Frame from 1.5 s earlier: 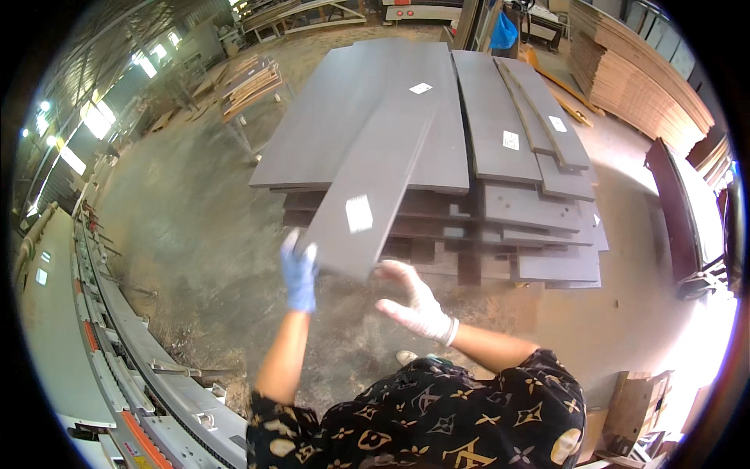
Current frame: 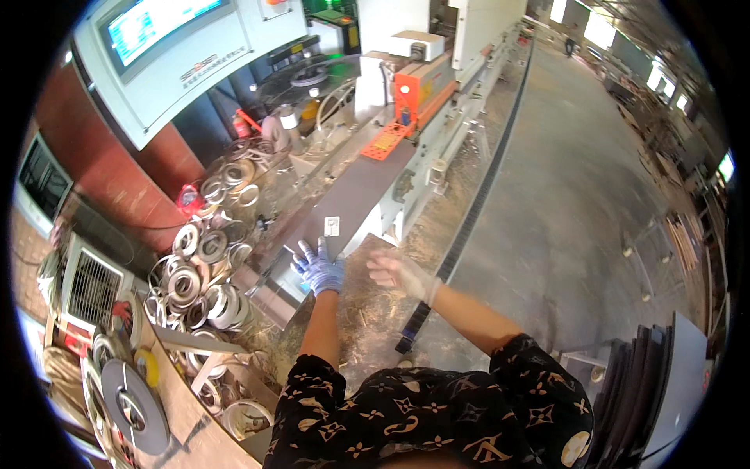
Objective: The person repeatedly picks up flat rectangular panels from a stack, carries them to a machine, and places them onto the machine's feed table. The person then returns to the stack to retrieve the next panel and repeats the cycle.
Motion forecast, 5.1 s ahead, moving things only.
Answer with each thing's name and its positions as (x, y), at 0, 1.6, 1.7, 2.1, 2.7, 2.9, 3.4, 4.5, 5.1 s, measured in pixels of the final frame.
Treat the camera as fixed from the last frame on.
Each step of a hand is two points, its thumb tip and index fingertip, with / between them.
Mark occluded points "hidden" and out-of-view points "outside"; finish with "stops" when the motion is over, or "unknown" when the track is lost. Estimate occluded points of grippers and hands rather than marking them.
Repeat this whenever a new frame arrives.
narrow grey panel: (349, 205) (356, 187) (375, 174) (426, 169) (426, 169) (426, 169) hidden hidden hidden
large wide grey panel: (682, 393) (682, 393) (682, 393) (682, 393) (684, 399) (670, 399) (635, 387) (451, 330) (477, 282)
left hand: (341, 257)/(321, 239) (352, 221)/(333, 206) (362, 210)/(343, 194) (441, 242)/(433, 218) (605, 352)/(605, 343) (630, 355)/(624, 359) (479, 346)/(479, 327) (311, 403)/(317, 392) (319, 380)/(328, 372)
right hand: (380, 258)/(374, 252) (509, 369)/(503, 365) (513, 376)/(507, 374) (629, 453)/(620, 449) (630, 430)/(626, 429) (609, 430)/(602, 420) (622, 428)/(627, 412) (453, 312)/(439, 312) (454, 288)/(445, 290)

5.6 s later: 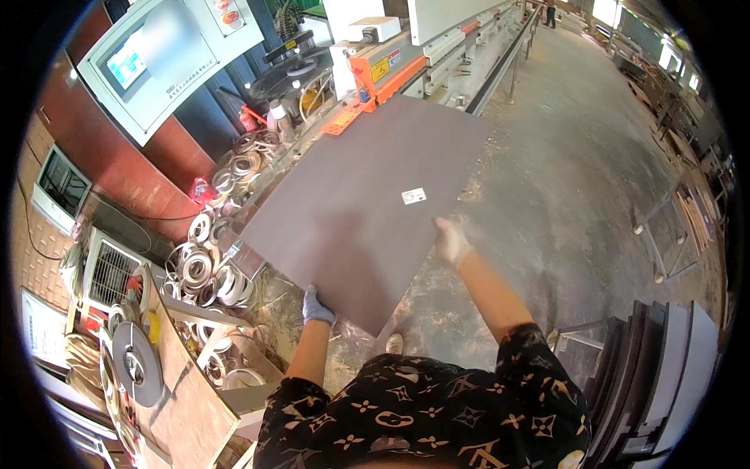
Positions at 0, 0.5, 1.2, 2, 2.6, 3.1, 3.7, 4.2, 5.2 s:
large wide grey panel: (361, 205) (474, 57) stops
square grey panel: hidden (670, 369) (660, 359) (647, 389) (624, 363) (546, 267) (452, 233) (339, 294) (371, 263)
left hand: (309, 285)/(317, 279) (394, 292)/(401, 295) (368, 306)/(369, 315) (637, 309)/(633, 319) (545, 342)/(552, 324) (463, 392)/(467, 374) (342, 246)/(355, 236) (295, 367)/(314, 348) (370, 342)/(396, 333)
right hand: (438, 219)/(426, 220) (623, 400)/(624, 400) (654, 441)/(653, 436) (571, 443)/(568, 440) (594, 450)/(606, 443) (579, 336)/(565, 324) (589, 231)/(575, 236) (389, 174)/(405, 169) (476, 272)/(467, 272)

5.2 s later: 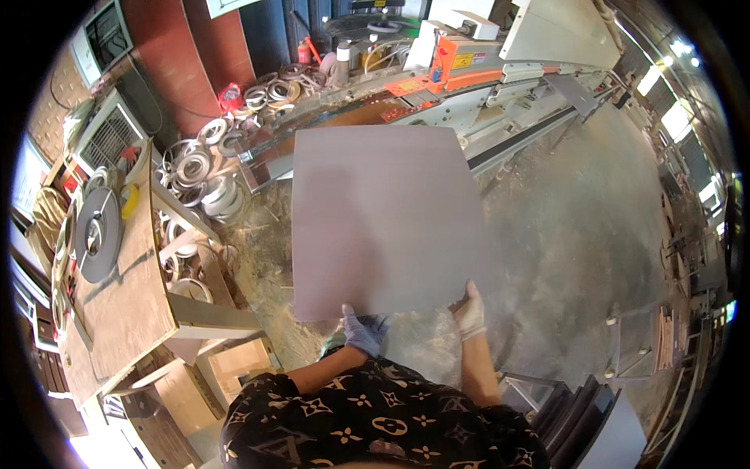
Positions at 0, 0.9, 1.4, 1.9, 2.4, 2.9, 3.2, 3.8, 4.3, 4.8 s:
square grey panel: (387, 223) (393, 161) (452, 151) (567, 163) stops
long grey panel: (618, 436) (618, 436) (618, 436) (618, 436) (613, 458) (575, 449) (553, 404) (343, 205) (291, 161) (315, 138)
left hand: (345, 301)/(371, 303) (322, 204)/(313, 201) (373, 160)/(383, 165) (396, 162)/(390, 154) (458, 267)/(464, 256) (521, 358)/(520, 359) (415, 288)/(423, 286) (186, 284)/(200, 274) (184, 289)/(197, 284) (192, 270)/(205, 268)
right hand: (471, 278)/(461, 276) (398, 253)/(386, 251) (447, 213)/(434, 213) (546, 411)/(540, 401) outside outside/(529, 457) (528, 468)/(532, 456) (420, 277)/(416, 260) (362, 199)/(358, 198) (367, 185)/(363, 191)

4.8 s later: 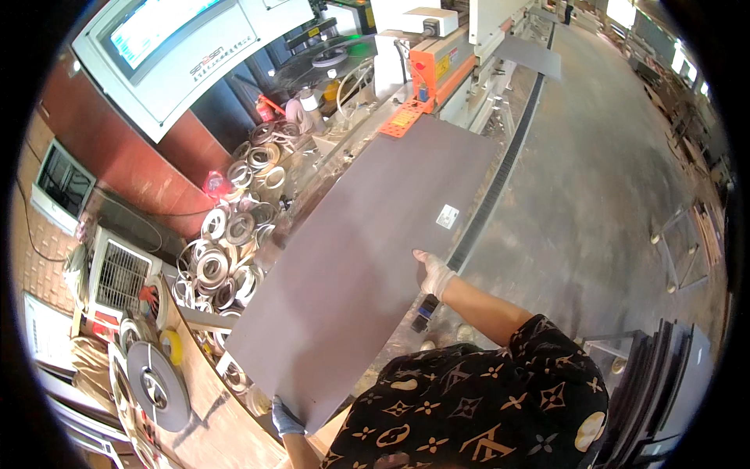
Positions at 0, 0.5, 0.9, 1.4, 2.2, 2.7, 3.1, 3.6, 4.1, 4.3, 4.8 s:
long grey panel: (363, 260) (364, 254) (373, 244) (407, 219) (519, 62) stops
grey rectangular labelled panel: (691, 381) (691, 381) (691, 381) (691, 381) (693, 389) (692, 381) (682, 399) (681, 404) (665, 392) (657, 356) (585, 306)
left hand: (275, 395)/(285, 385) (274, 396)/(285, 387) (279, 380)/(295, 373) (330, 307)/(340, 302) (502, 273)/(497, 255) (549, 285)/(544, 265) (648, 326)/(650, 313) (684, 349)/(680, 344) (664, 311)/(659, 318) (631, 312)/(624, 310) (418, 324)/(423, 304)
right hand: (412, 250)/(409, 254) (412, 250)/(406, 257) (422, 231)/(422, 243) (502, 233)/(504, 226) (662, 412)/(664, 420) (668, 389)/(663, 391) (633, 447)/(631, 443) (633, 446)/(628, 447) (639, 446)/(641, 435) (640, 387)/(637, 378) (615, 351)/(608, 330)

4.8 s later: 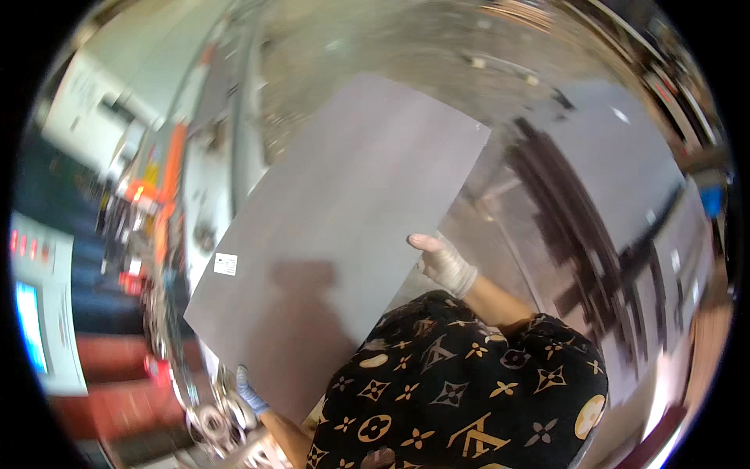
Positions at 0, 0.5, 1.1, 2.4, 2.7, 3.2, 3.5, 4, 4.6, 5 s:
grey rectangular labelled panel: (334, 240) (217, 382) (221, 353) (214, 335) (209, 321) (215, 303) (213, 277) (190, 113) stops
grey rectangular labelled panel: (615, 158) (615, 158) (615, 158) (615, 158) (615, 158) (615, 158) (615, 158) (615, 158) (613, 158) (557, 213)
left hand: (240, 371)/(243, 351) (275, 463)/(273, 451) (267, 447)/(273, 436) (253, 436)/(259, 428) (241, 418)/(246, 410) (235, 394)/(240, 386) (220, 363)/(225, 353) (234, 318)/(239, 314) (331, 287)/(327, 273) (458, 252)/(464, 244)
right hand: (415, 239)/(400, 223) (256, 320)/(255, 320) (237, 225)/(236, 209) (222, 231)/(217, 211) (215, 251)/(217, 225) (207, 225)/(214, 211) (203, 223)/(208, 219) (458, 230)/(463, 230) (606, 228)/(597, 226) (514, 297)/(500, 284)

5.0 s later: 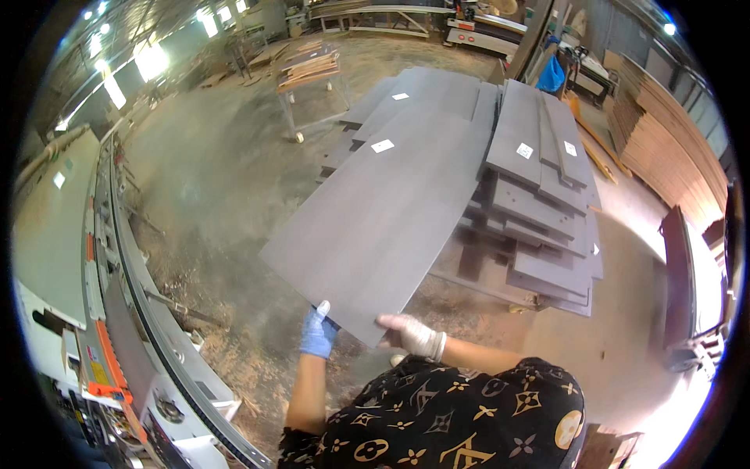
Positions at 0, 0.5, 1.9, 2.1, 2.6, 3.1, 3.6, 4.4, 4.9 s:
grey rectangular labelled panel: (384, 217) (369, 239) outside outside outside outside (179, 432) (142, 369) (142, 369)
grey rectangular labelled panel: (434, 94) (434, 94) (434, 94) (434, 94) (434, 94) (434, 94) (434, 94) (423, 115) (398, 136)
left hand: (325, 305)/(331, 295) (303, 315)/(307, 309) outside outside outside outside outside (217, 411)/(207, 414) (299, 285)/(294, 275)
right hand: (383, 306)/(373, 304) (425, 264)/(417, 265) (216, 443)/(219, 441) (205, 443)/(210, 445) (186, 440)/(193, 447) (171, 430)/(179, 433) (192, 405)/(192, 393) (453, 154)/(449, 161) (403, 199)/(398, 201)

